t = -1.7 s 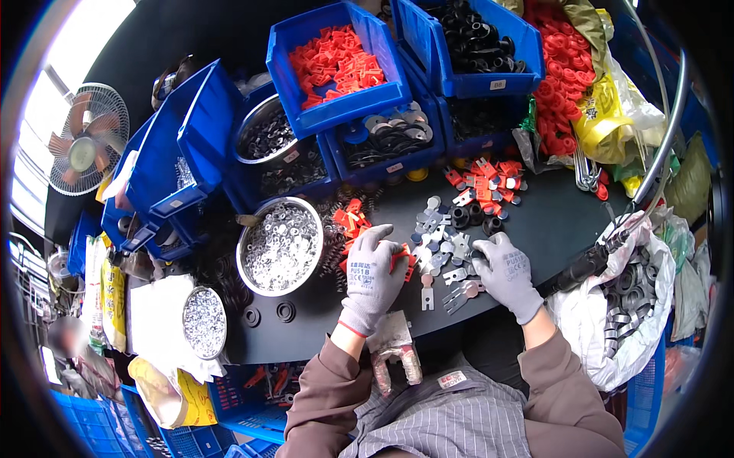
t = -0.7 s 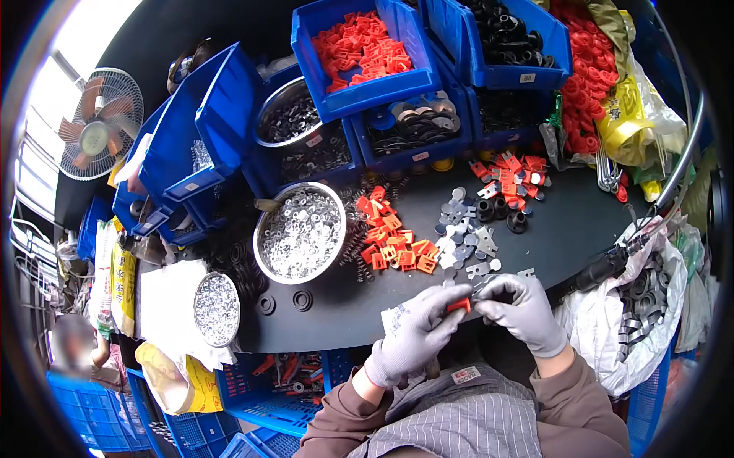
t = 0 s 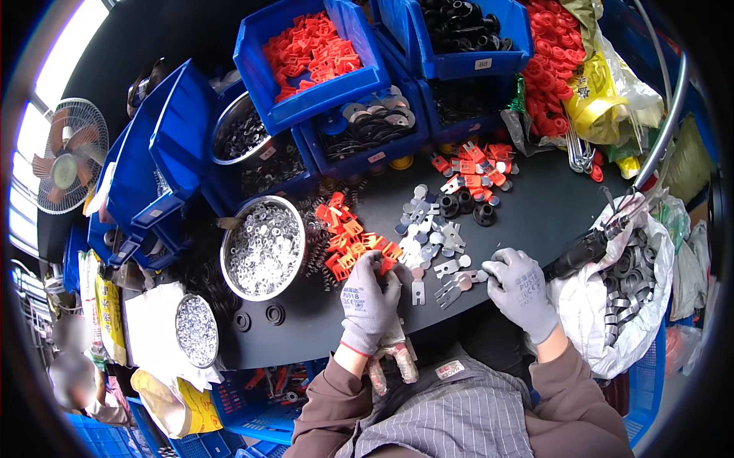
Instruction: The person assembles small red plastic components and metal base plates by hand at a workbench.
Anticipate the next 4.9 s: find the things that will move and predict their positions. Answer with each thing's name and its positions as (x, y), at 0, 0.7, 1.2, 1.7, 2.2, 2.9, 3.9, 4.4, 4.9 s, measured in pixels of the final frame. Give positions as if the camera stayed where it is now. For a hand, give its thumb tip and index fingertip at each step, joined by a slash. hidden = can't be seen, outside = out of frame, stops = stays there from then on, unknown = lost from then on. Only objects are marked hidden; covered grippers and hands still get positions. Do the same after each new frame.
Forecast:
red plastic clip: (387, 264) (397, 318) (418, 335) (489, 168) hidden hidden hidden hidden hidden
forked metal plate: (486, 275) (421, 319) (437, 336) (501, 168) hidden hidden hidden hidden hidden
red plastic clip: hidden hidden hidden hidden (382, 248) (387, 302) hidden hidden hidden
red plastic clip: hidden hidden hidden hidden hidden hidden hidden (400, 287) (410, 330)
forked metal plate: hidden hidden hidden hidden hidden hidden hidden (435, 274) (435, 329)
left hand: (388, 272)/(384, 260) (397, 322)/(395, 307) (418, 339)/(423, 327) (398, 265)/(395, 243) (379, 258)/(373, 239) (388, 308)/(382, 286) (393, 258)/(386, 252) (400, 292)/(401, 276) (410, 336)/(414, 321)
right hand: (496, 277)/(491, 267) (440, 322)/(445, 316) (448, 344)/(448, 333) (496, 172)/(499, 179) (441, 248)/(447, 233) (429, 300)/(437, 297) (444, 231)/(452, 222) (445, 275)/(451, 265) (453, 339)/(446, 324)

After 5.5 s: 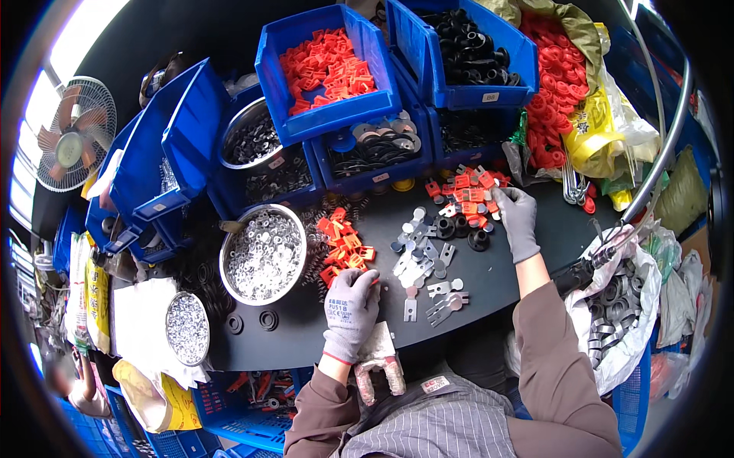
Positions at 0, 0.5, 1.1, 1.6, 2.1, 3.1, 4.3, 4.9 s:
red plastic clip: hidden (361, 277) (375, 321) (405, 350) (475, 220) hidden hidden hidden
forked metal plate: hidden (439, 289) (440, 282) (421, 347) (487, 222) hidden hidden hidden
red plastic clip: hidden hidden hidden hidden hidden (362, 305) (470, 198) hidden
forked metal plate: hidden hidden hidden hidden hidden (408, 299) (482, 202) hidden
left hand: (377, 287)/(374, 273) (365, 283)/(360, 266) (375, 323)/(371, 309) (399, 352)/(401, 339) (356, 298)/(343, 280) (344, 298)/(349, 286) (370, 287)/(363, 272) (360, 294)/(358, 282)
right hand: (496, 189)/(497, 191) (452, 304)/(447, 292) (448, 285)/(449, 276) (425, 353)/(422, 344) (488, 227)/(486, 233) (424, 303)/(423, 298) (475, 206)/(478, 210) (443, 302)/(444, 287)

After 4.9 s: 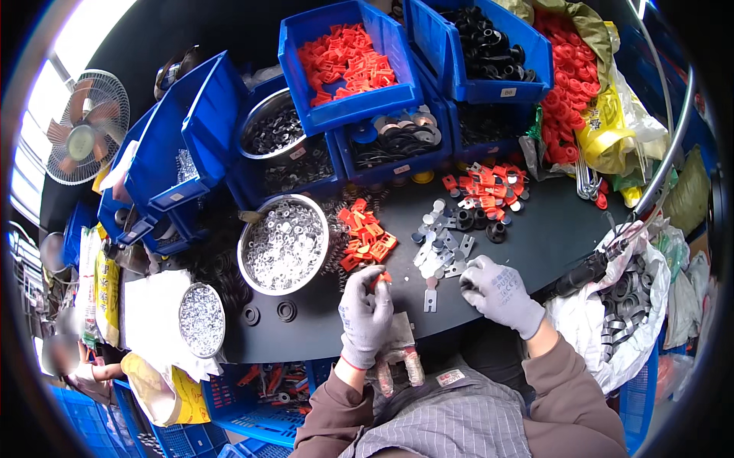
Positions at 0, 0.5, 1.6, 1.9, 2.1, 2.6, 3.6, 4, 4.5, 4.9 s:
red plastic clip: (382, 278) (401, 313) hidden hidden hidden hidden hidden hidden hidden hidden
forked metal plate: (468, 285) (431, 309) hidden hidden hidden hidden hidden hidden hidden hidden
red plastic clip: hidden hidden (380, 269) (398, 287) (406, 302) (436, 330) hidden hidden hidden hidden
forked metal plate: hidden hidden (459, 271) (468, 265) (431, 296) (463, 330) hidden hidden hidden hidden
red plastic clip: hidden hidden hidden hidden hidden (378, 275) (378, 275) (381, 293) (405, 332) (420, 342)
forked metal plate: hidden hidden hidden hidden hidden hidden hidden (463, 266) (437, 313) (447, 333)
left hand: (382, 284)/(381, 271) (400, 316)/(398, 301) (375, 278)/(373, 263) (398, 294)/(389, 280) (405, 310)/(398, 295) (431, 332)/(435, 317) (374, 289)/(369, 269) (392, 291)/(391, 278) (413, 323)/(416, 303) (427, 340)/(432, 322)
right hand: (464, 293)/(465, 279) (452, 313)/(462, 311) (475, 271)/(472, 263) (478, 271)/(477, 266) (448, 294)/(451, 290) (465, 340)/(462, 328) (457, 260)/(459, 247) (471, 274)/(471, 265) (450, 318)/(444, 311) (455, 340)/(450, 331)

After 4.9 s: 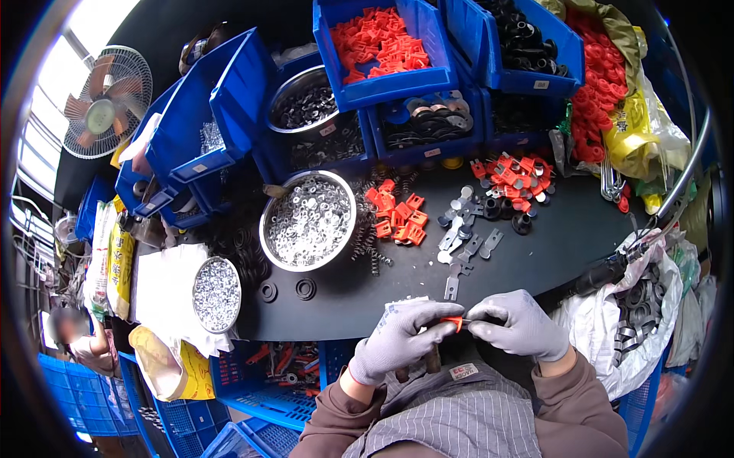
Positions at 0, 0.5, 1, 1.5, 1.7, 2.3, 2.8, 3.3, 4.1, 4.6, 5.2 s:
red plastic clip: (452, 323) (516, 176) hidden hidden hidden hidden hidden hidden hidden hidden hidden
forked metal plate: (469, 321) (527, 186) hidden hidden hidden hidden hidden hidden hidden hidden hidden
red plastic clip: hidden hidden (405, 243) (415, 280) (424, 289) (456, 304) (515, 172) hidden hidden hidden hidden
forked metal plate: hidden (490, 246) (485, 247) (491, 270) (466, 282) (480, 303) hidden hidden hidden hidden hidden
red plastic clip: hidden hidden hidden hidden hidden hidden hidden (393, 249) (403, 272) (430, 294) (461, 253)
forked metal plate: hidden hidden hidden hidden hidden hidden hidden hidden (477, 248) (448, 295) (479, 254)
left hand: (448, 326)/(455, 309) (411, 253)/(414, 235) (412, 252)/(404, 246) (415, 284)/(412, 267) (420, 293)/(419, 278) (452, 311)/(455, 293) (395, 252)/(387, 233) (398, 248)/(393, 236) (400, 273)/(395, 255) (426, 299)/(422, 280) (449, 260)/(445, 231)
right hand: (476, 329)/(472, 319) (523, 189)/(524, 195) (496, 254)/(487, 241) (495, 273)/(497, 265) (475, 287)/(487, 279) (488, 316)/(489, 302) (517, 179)/(518, 166) (473, 242)/(464, 232) (484, 254)/(471, 243) (451, 307)/(448, 298) (486, 251)/(484, 253)

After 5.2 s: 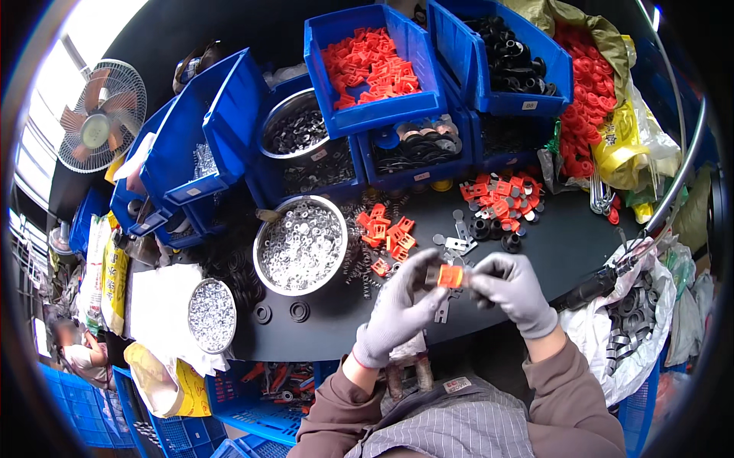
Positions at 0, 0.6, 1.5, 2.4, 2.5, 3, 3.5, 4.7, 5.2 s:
red plastic clip: hidden (401, 262) (437, 302) hidden hidden hidden hidden hidden hidden
red plastic clip: hidden hidden hidden hidden hidden (418, 283) (452, 294) hidden hidden
forked metal plate: hidden hidden hidden hidden hidden (446, 273) (469, 290) hidden hidden
red plastic clip: hidden hidden hidden hidden hidden hidden hidden (410, 271) (431, 311)
forked metal plate: hidden hidden hidden hidden hidden hidden hidden (469, 260) (457, 308)
left hand: (439, 283)/(435, 255) (406, 263)/(402, 250) (435, 307)/(438, 295) (387, 257)/(385, 241) (392, 257)/(387, 245) (420, 289)/(421, 271) (452, 301)/(455, 273) (410, 273)/(407, 259) (431, 315)/(433, 298)
right hand: (475, 273)/(473, 275) (462, 226)/(460, 214) (462, 299)/(465, 297) (442, 256)/(442, 241) (444, 258)/(443, 245) (466, 278)/(474, 274) (469, 293)/(471, 287) (472, 267)/(473, 260) (474, 317)/(473, 307)

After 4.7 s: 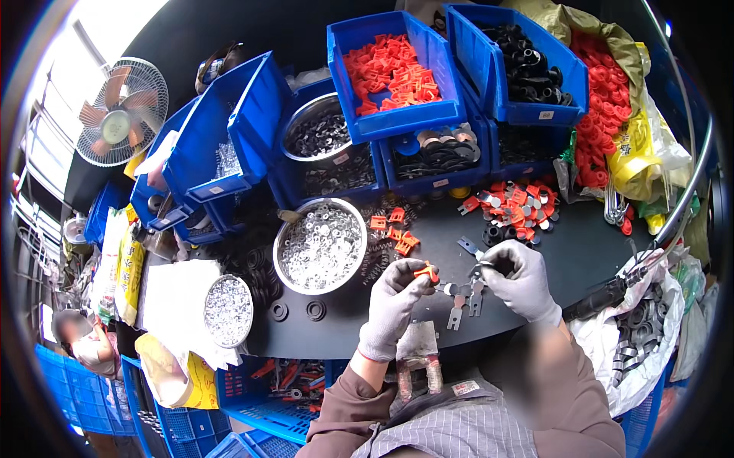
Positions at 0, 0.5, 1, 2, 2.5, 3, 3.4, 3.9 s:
red plastic clip: (425, 274) (444, 313) (520, 199) hidden hidden hidden hidden hidden
forked metal plate: (484, 264) (470, 311) hidden hidden hidden hidden hidden hidden
red plastic clip: hidden hidden (430, 268) (442, 319) (474, 223) hidden hidden hidden
forked metal plate: (471, 248) (471, 248) (471, 248) (458, 318) (489, 229) hidden hidden hidden
red plastic clip: hidden hidden hidden hidden hidden (401, 271) (420, 296) (449, 345)
forked metal plate: hidden hidden hidden hidden (477, 298) (477, 291) (461, 292) (472, 347)
left hand: (425, 275)/(423, 262) (444, 317)/(447, 301) (424, 279)/(429, 259) (441, 323)/(442, 311) (411, 273)/(398, 259) (403, 275)/(400, 256) (417, 301)/(415, 279) (444, 350)/(451, 336)
right hand: (486, 271)/(488, 265) (486, 320)/(486, 311) (520, 203)/(522, 199) (467, 322)/(464, 315) (486, 231)/(489, 234) (477, 303)/(481, 276) (483, 292)/(489, 287) (481, 354)/(481, 343)

